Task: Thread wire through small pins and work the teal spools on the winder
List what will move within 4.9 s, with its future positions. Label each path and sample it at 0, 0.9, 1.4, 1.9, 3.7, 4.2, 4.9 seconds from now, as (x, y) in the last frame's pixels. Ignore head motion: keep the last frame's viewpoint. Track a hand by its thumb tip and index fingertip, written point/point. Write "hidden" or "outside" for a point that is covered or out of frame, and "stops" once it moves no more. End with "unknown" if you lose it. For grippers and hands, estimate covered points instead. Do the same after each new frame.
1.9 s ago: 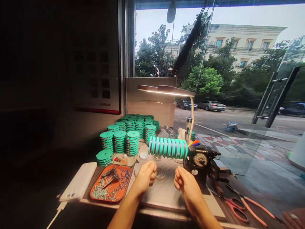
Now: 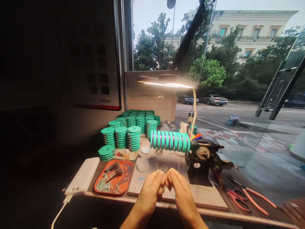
left hand: (164, 172)/(162, 184) (182, 192)/(189, 201) (173, 194)/(172, 207) (171, 216)/outside unknown
right hand: (170, 170)/(170, 183) (171, 202)/(166, 217) (192, 152)/(189, 151) (178, 150)/(177, 136) (192, 141)/(194, 134) (165, 136)/(171, 137) (165, 135)/(170, 136)

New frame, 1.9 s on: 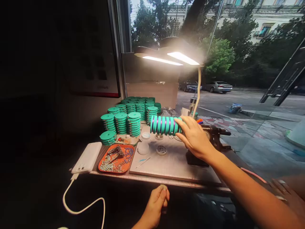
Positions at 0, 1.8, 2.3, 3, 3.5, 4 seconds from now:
right hand: (177, 133)/(176, 120) (191, 124)/(193, 117) (163, 120)/(170, 121) (163, 119)/(169, 120) (164, 119)/(169, 121) (165, 122)/(167, 117)

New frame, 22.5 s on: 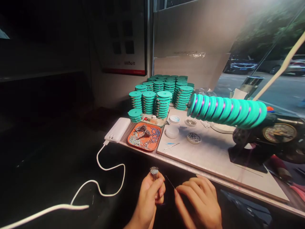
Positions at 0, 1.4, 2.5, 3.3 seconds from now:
bunch of small grey pins: (154, 172) (153, 176) (144, 170) (153, 171)
thin threading wire: (170, 182) (168, 182) (163, 188) (167, 184)
left hand: (163, 176)/(163, 180) (161, 179)/(159, 178) (151, 169)/(152, 183) (162, 171)/(161, 178)
right hand: (179, 193)/(178, 194) (176, 190)/(174, 193) (171, 192)/(169, 197) (176, 188)/(172, 192)

